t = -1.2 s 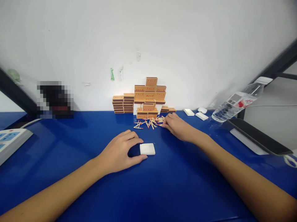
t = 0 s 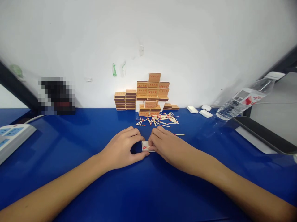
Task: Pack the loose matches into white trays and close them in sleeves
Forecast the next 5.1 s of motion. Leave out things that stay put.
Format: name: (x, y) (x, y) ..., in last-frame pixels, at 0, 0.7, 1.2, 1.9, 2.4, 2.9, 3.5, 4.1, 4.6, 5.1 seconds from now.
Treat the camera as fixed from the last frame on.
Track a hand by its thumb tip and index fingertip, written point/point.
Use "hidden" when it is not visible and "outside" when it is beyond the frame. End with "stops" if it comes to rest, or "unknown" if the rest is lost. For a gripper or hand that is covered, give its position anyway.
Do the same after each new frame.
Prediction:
white matchbox tray: (148, 146) (149, 145) (149, 145) (149, 143) (150, 145) (151, 145) (149, 144) (151, 144) (149, 143) (149, 140)
red-tipped match: hidden hidden hidden hidden hidden (160, 125) (149, 145) hidden hidden hidden
left hand: (148, 151)/(146, 144) (149, 151)/(146, 142) (150, 151)/(146, 142) (147, 149)/(146, 139) (150, 151)/(147, 141) (150, 152)/(149, 141) (149, 151)/(145, 142) (149, 150)/(147, 140) (149, 149)/(146, 140) (148, 146)/(145, 138)
right hand: (150, 147)/(153, 148) (153, 145)/(155, 149) (152, 146)/(153, 149) (175, 133)/(179, 136) (155, 134)/(156, 138) (164, 124)/(166, 127) (147, 140)/(150, 143) (164, 128)/(166, 131) (156, 132)/(158, 136) (161, 127)/(163, 130)

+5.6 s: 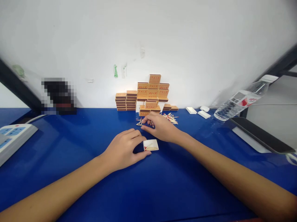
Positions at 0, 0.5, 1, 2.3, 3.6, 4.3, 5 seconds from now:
red-tipped match: hidden (141, 128) (153, 129) (150, 143) hidden hidden hidden
small bunch of matches: hidden hidden hidden hidden (171, 124) (152, 141) (152, 142)
right hand: (143, 126)/(144, 125) (143, 126)/(143, 127) (151, 127)/(149, 125) (153, 145)/(153, 147) (171, 126)/(178, 127) (156, 143)/(158, 144) (159, 140)/(161, 144)

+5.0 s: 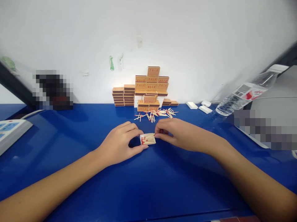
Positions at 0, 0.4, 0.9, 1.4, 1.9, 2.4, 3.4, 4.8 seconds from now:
right hand: (157, 135)/(159, 139) (155, 135)/(157, 138) (155, 128)/(157, 131) (150, 136)/(152, 140) (145, 138)/(147, 141) (149, 139)/(148, 143) (152, 140)/(153, 143) (162, 119)/(164, 122)

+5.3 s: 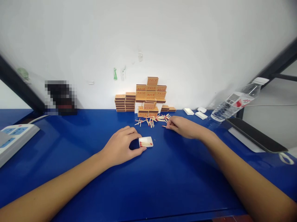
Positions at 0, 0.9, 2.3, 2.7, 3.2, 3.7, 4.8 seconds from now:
right hand: (166, 125)/(170, 129) (165, 121)/(168, 123) (167, 126)/(167, 129) (159, 122)/(161, 123) (150, 136)/(151, 140) (156, 123)/(157, 125) (148, 139)/(149, 141)

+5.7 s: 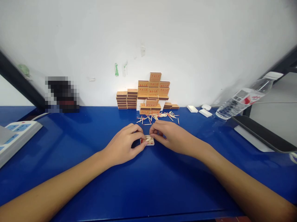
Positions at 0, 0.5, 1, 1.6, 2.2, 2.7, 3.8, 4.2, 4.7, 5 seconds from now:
red-tipped match: hidden hidden hidden (159, 127) (158, 128) (159, 132) (160, 130) (149, 139) hidden hidden
left hand: (147, 142)/(148, 142) (151, 147)/(146, 142) (148, 148)/(145, 140) (150, 149)/(148, 137) (148, 148)/(144, 141) stops
right hand: (153, 135)/(153, 138) (153, 137)/(153, 139) (152, 141)/(150, 143) (160, 123)/(163, 124) (161, 127)/(162, 130) (161, 128)/(161, 130) (165, 129)/(167, 132) (157, 137)/(155, 141) (157, 134)/(160, 137) (155, 136)/(158, 139)

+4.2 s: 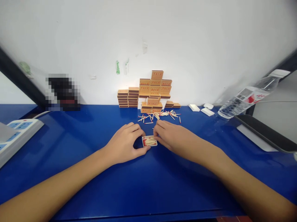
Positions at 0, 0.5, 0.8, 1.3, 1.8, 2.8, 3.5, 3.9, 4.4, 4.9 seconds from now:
red-tipped match: (149, 123) (149, 123) (149, 123) (149, 123) (149, 123) (148, 123) (148, 123) (149, 124) (147, 134) hidden
left hand: (149, 147)/(145, 140) (149, 145)/(145, 139) (149, 145)/(144, 139) (149, 146)/(145, 139) (149, 146)/(145, 140) (148, 140)/(143, 135) stops
right hand: (158, 136)/(157, 140) (159, 133)/(162, 136) (156, 134)/(160, 138) (157, 137)/(161, 141) (155, 137)/(157, 140) (155, 124)/(150, 124) (150, 125)/(150, 127) (150, 123)/(151, 126) (152, 129)/(151, 132) (151, 118)/(153, 122)

